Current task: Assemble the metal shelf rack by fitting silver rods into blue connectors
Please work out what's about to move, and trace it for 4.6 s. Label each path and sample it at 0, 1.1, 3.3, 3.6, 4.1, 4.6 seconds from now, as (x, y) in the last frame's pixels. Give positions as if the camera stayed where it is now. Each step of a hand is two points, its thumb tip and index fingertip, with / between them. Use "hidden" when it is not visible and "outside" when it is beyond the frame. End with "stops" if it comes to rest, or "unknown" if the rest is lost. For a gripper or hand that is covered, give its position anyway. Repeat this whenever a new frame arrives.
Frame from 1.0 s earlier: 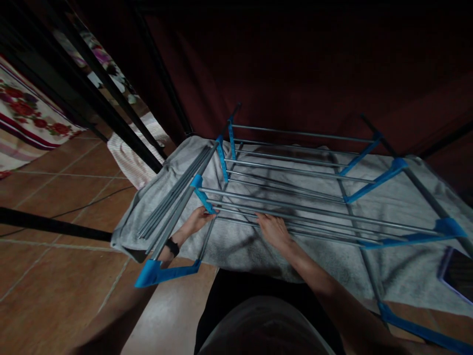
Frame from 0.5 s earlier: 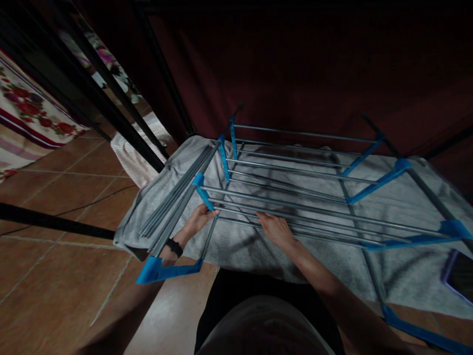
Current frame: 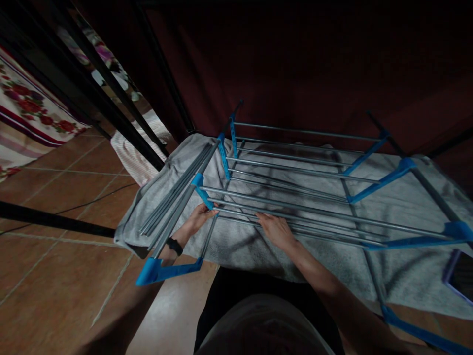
metal shelf rack with blue connectors: (286, 191) (287, 191) (292, 187) stops
left hand: (219, 212)/(218, 209) (222, 211)/(219, 211) (375, 236)/(383, 231) (381, 235)/(382, 235) (398, 239)/(396, 239) (396, 236)/(402, 235)
right hand: (259, 221)/(254, 216) (259, 221)/(254, 215) (396, 244)/(398, 232) (397, 242)/(392, 234) (395, 239)/(389, 233) (395, 236)/(385, 234)

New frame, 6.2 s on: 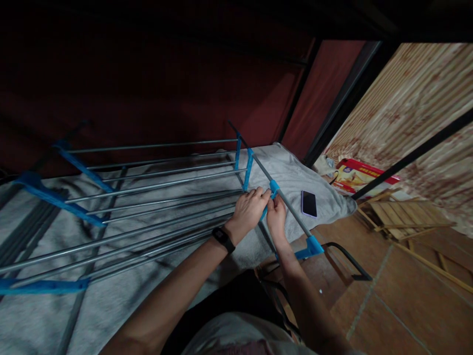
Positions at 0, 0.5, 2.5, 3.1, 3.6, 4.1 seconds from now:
metal shelf rack with blue connectors: (181, 204) (182, 204) (178, 214) (184, 211) stops
left hand: (264, 201)/(268, 195) (261, 200)/(268, 196) (218, 270)/(227, 260) (81, 305)/(77, 297) (86, 303)/(87, 293) unknown

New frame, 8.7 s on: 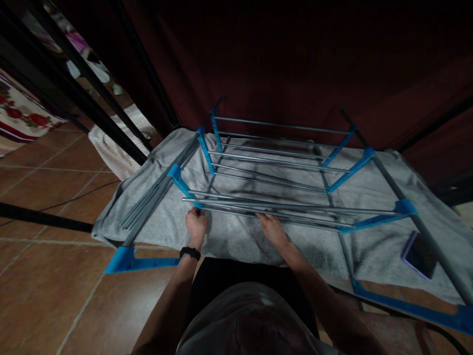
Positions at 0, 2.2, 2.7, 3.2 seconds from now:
right hand: (260, 221)/(254, 214) (339, 235)/(342, 235) (336, 238)/(342, 240) (331, 242)/(337, 237)

